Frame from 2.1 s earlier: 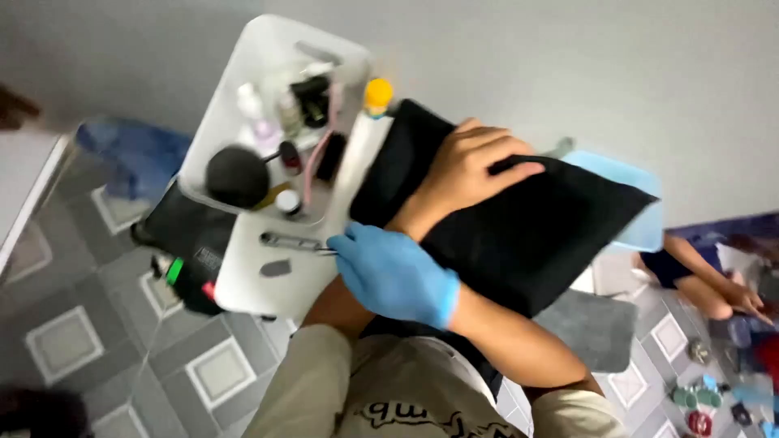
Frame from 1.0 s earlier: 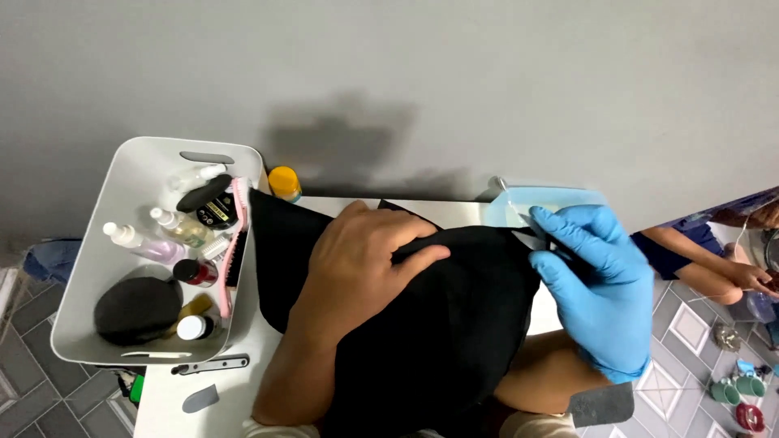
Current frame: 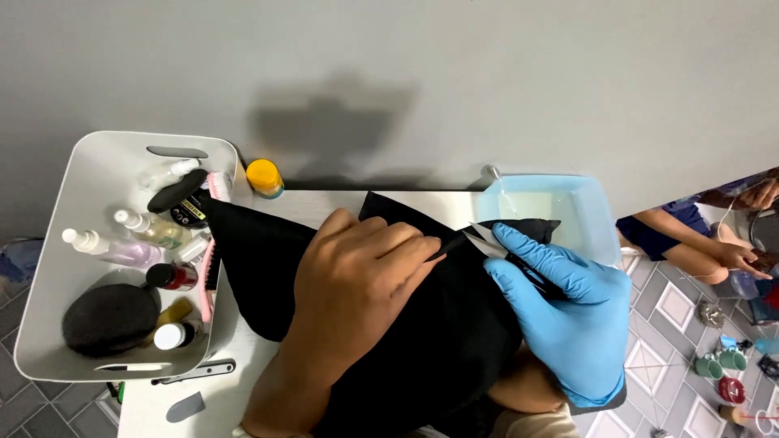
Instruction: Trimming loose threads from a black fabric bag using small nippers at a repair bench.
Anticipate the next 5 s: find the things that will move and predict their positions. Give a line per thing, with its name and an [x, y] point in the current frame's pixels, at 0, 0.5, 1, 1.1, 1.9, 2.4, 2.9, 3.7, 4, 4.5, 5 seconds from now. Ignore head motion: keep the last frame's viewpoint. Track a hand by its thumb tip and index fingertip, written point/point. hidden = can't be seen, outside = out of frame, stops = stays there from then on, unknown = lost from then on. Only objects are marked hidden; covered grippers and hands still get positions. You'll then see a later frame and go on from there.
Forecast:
black fabric drawstring bag: [420, 328] [417, 329] [422, 329] [423, 329] [426, 330] [429, 332] [411, 314] [409, 324] [420, 340] [428, 362] [428, 362]
small black-handled thread nippers: [514, 259] [515, 259] [517, 260] [514, 261] [529, 256] [571, 256] [607, 231] [564, 237] [578, 236] [501, 249] [494, 262]
left hand: [442, 245]/[431, 252] [440, 241]/[424, 249] [442, 243]/[426, 254] [443, 243]/[425, 254] [441, 247]/[425, 253] [443, 248]/[418, 254] [409, 226]/[395, 216] [416, 234]/[415, 230] [440, 269]/[436, 260] [458, 298]/[452, 288] [459, 298]/[458, 289]
right hand: [491, 266]/[505, 230] [494, 266]/[506, 233] [495, 265]/[509, 232] [492, 268]/[506, 234] [506, 259]/[520, 229] [547, 255]/[566, 222] [599, 234]/[567, 218] [533, 241]/[533, 264] [604, 259]/[554, 213] [507, 261]/[467, 238] [500, 270]/[463, 257]

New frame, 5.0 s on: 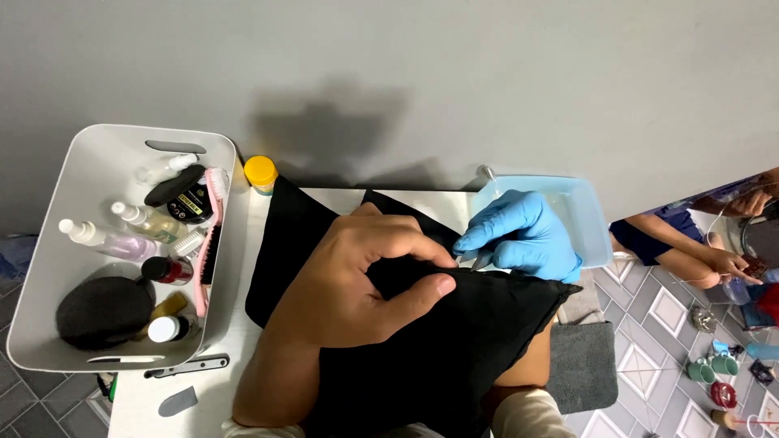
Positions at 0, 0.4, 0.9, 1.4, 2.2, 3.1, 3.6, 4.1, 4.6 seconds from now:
small black-handled thread nippers: [487, 253] [483, 259] [483, 261] [483, 258] [483, 259] [481, 261] [517, 220] [543, 275] [507, 272]
left hand: [450, 280]/[449, 271] [450, 279]/[451, 273] [451, 279]/[452, 273] [451, 279]/[450, 275] [452, 280]/[451, 281] [449, 281]/[449, 280] [451, 280]/[450, 261] [445, 246]/[440, 253] [444, 251]/[442, 258]
right hand: [493, 262]/[456, 248] [498, 267]/[458, 254] [495, 263]/[457, 249] [493, 262]/[459, 247] [494, 265]/[461, 250] [491, 266]/[460, 252] [527, 232]/[497, 201] [515, 285]/[543, 253] [485, 284]/[504, 248]

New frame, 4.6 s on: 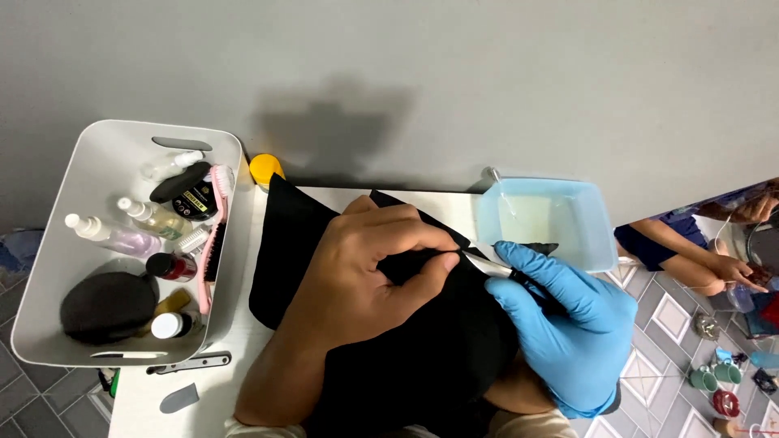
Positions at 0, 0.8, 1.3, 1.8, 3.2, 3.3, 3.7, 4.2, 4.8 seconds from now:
black fabric drawstring bag: [414, 338] [415, 338] [418, 338] [415, 336] [403, 270] [403, 268] [398, 273] [367, 245] [367, 244]
small black-handled thread nippers: [514, 275] [498, 275] [501, 275] [538, 274] [525, 246] [526, 245] [512, 252] [514, 243] [512, 231]
left hand: [452, 253]/[449, 260] [451, 260]/[448, 262] [453, 261]/[450, 263] [450, 257]/[444, 264] [356, 157]/[356, 161] [351, 150]/[359, 141] [374, 181]/[338, 176] [233, 171]/[199, 178] [208, 181]/[176, 184]
right hand: [491, 286]/[511, 251] [484, 291]/[497, 258] [483, 291]/[496, 260] [523, 278]/[538, 254] [494, 248]/[535, 269] [490, 246]/[492, 258] [479, 257]/[490, 271] [479, 272]/[482, 245] [485, 237]/[488, 224]

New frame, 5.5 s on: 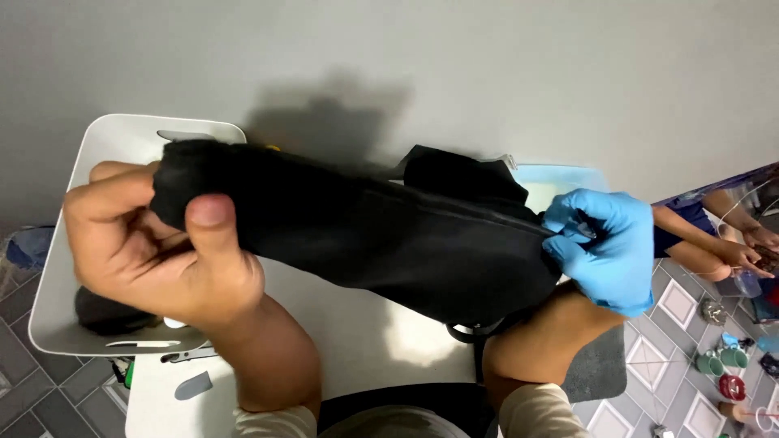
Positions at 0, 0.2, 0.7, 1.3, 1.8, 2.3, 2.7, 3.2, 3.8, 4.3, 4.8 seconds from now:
black fabric drawstring bag: [389, 237] [396, 247] [447, 317] [421, 387] [404, 369] [423, 344] [438, 358] [401, 371] [379, 351] [371, 362] [343, 313]
small black-handled thread nippers: [584, 229] [601, 247] [634, 280] [702, 353] [680, 365] [648, 354] [679, 383] [691, 394] [594, 406] [632, 437] [615, 419]
left hand: [212, 194]/[179, 196] [209, 195]/[176, 190] [353, 188]/[223, 113] [479, 333]/[417, 297] [421, 321]/[369, 276] [410, 335]/[352, 294] [407, 370]/[428, 318] outside/[424, 398] [449, 416]/[419, 375] [445, 430]/[416, 364] [439, 351]/[507, 407]
right hand: [557, 243]/[552, 228] [576, 259]/[569, 251] [594, 291]/[594, 301] [654, 347]/[641, 335] [586, 345]/[626, 304] [591, 313]/[613, 293] [625, 346]/[629, 316] [610, 367]/[640, 346] [547, 407]/[556, 362] [569, 434]/[526, 410] [555, 420]/[519, 403]

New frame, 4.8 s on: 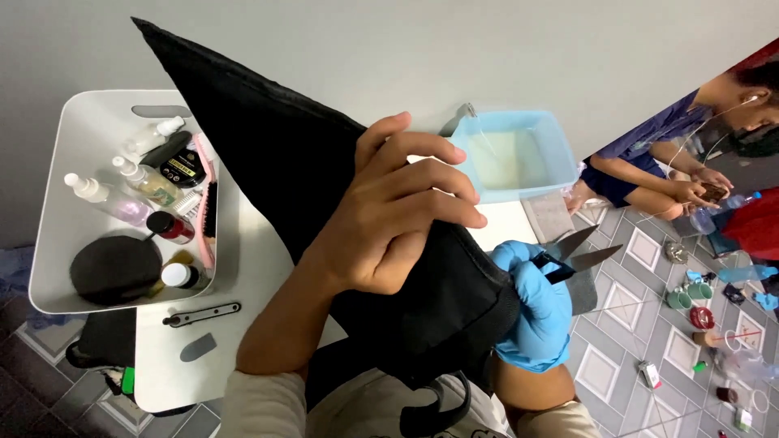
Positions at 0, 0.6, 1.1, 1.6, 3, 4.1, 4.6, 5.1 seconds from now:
black fabric drawstring bag: [335, 201] [334, 200] [347, 194] [345, 192] [345, 192] [350, 192] [349, 192] [342, 192]
small black-handled thread nippers: [570, 259] [553, 271] [523, 242] [514, 226] [501, 285] [485, 280] [499, 280] [542, 242]
left hand: [417, 199]/[475, 226] [455, 280]/[458, 256] [456, 288]/[483, 270] [467, 289]/[476, 263] [456, 287]/[458, 263] [457, 292]/[462, 265] stops
right hand: [523, 271]/[495, 273] [508, 278]/[481, 283] [487, 253]/[473, 247] [479, 226]/[475, 245] [485, 303]/[500, 261] [473, 292]/[487, 265] [490, 284]/[504, 256] [537, 256]/[513, 249]

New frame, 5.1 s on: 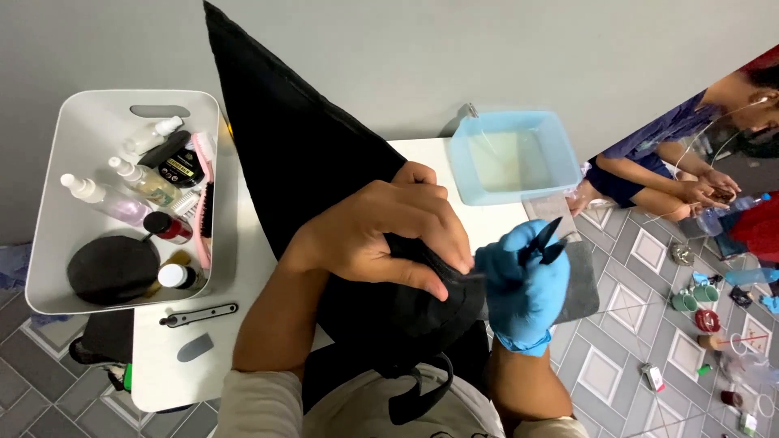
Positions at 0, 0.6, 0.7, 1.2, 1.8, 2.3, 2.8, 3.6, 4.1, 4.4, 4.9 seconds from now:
small black-handled thread nippers: [540, 247] [531, 277] [530, 277] [544, 273] [553, 291] [554, 296] [541, 291] [546, 288] stops
left hand: [445, 298]/[455, 275] [444, 264]/[449, 242] [445, 260]/[448, 239] [445, 254]/[447, 237] [449, 259]/[454, 255] [459, 254]/[461, 261] [479, 282]/[469, 254] [475, 261]/[480, 259] stops
right hand: [535, 262]/[511, 254] [495, 286]/[481, 268] [496, 285]/[483, 266] [521, 285]/[506, 248] [555, 314]/[537, 260] [541, 315]/[544, 264] [487, 282]/[504, 259] [529, 310]/[536, 261] [527, 298]/[525, 261] stops

